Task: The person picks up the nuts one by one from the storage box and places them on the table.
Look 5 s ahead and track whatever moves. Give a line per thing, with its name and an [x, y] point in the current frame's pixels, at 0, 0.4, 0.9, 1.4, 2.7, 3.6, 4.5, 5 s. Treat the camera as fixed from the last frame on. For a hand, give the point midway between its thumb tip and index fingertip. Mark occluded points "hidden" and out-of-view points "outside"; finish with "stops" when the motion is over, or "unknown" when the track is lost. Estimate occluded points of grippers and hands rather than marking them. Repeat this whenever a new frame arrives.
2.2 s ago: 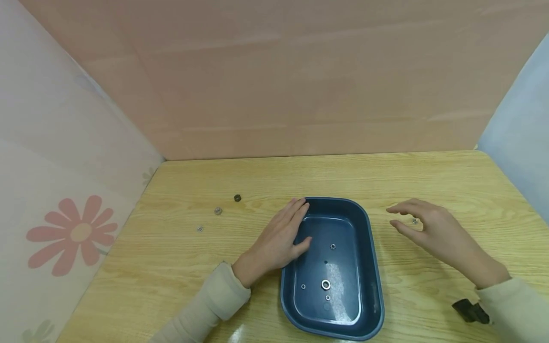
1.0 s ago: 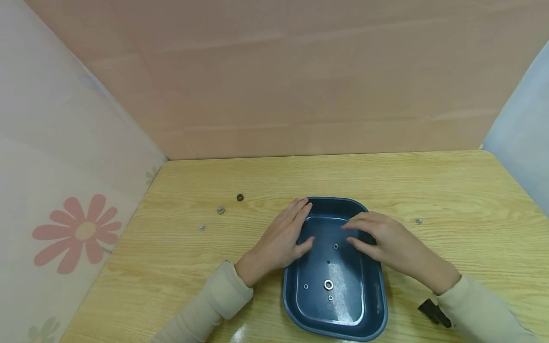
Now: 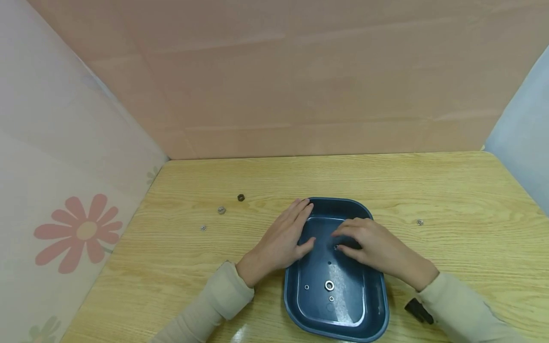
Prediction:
small silver nut: [336, 247] [336, 247] [336, 247] [337, 247] [340, 237] [374, 224] [411, 229] [424, 232]
right hand: [340, 246] [338, 247] [341, 251] [343, 253] [344, 241] [382, 228] [419, 233] [430, 235]

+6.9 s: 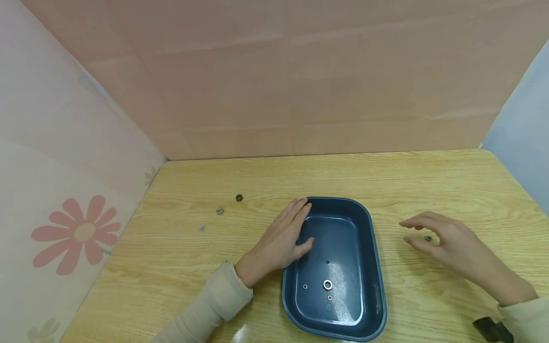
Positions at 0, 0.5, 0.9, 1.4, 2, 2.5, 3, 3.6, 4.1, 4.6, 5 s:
right hand: [412, 237] [401, 240] [383, 243] [358, 262] [339, 279] [332, 286] [329, 290] stops

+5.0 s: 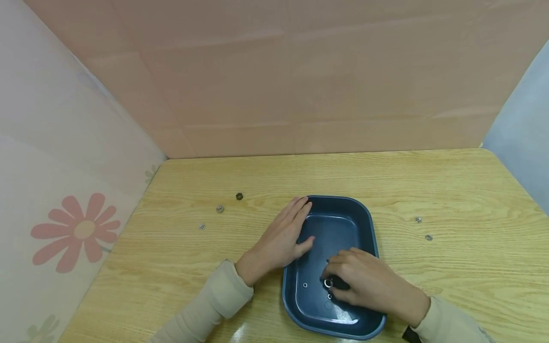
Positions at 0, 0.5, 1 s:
large silver nut: [328, 283] [329, 276] [343, 251]
right hand: [332, 291] [332, 283] [348, 259]

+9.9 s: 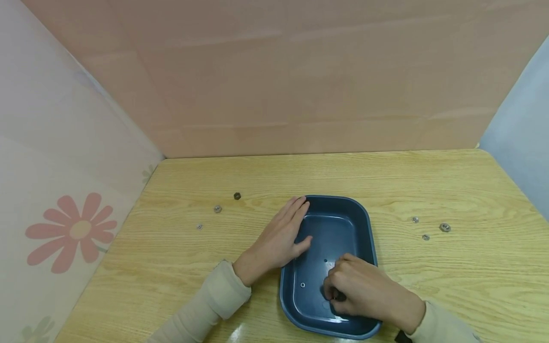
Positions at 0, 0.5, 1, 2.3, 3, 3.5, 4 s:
tiny silver nut: hidden hidden hidden [345, 265] [381, 247] [409, 251] [434, 255]
right hand: [337, 308] [337, 305] [343, 304] [350, 272] [390, 253] [419, 257] [442, 262]

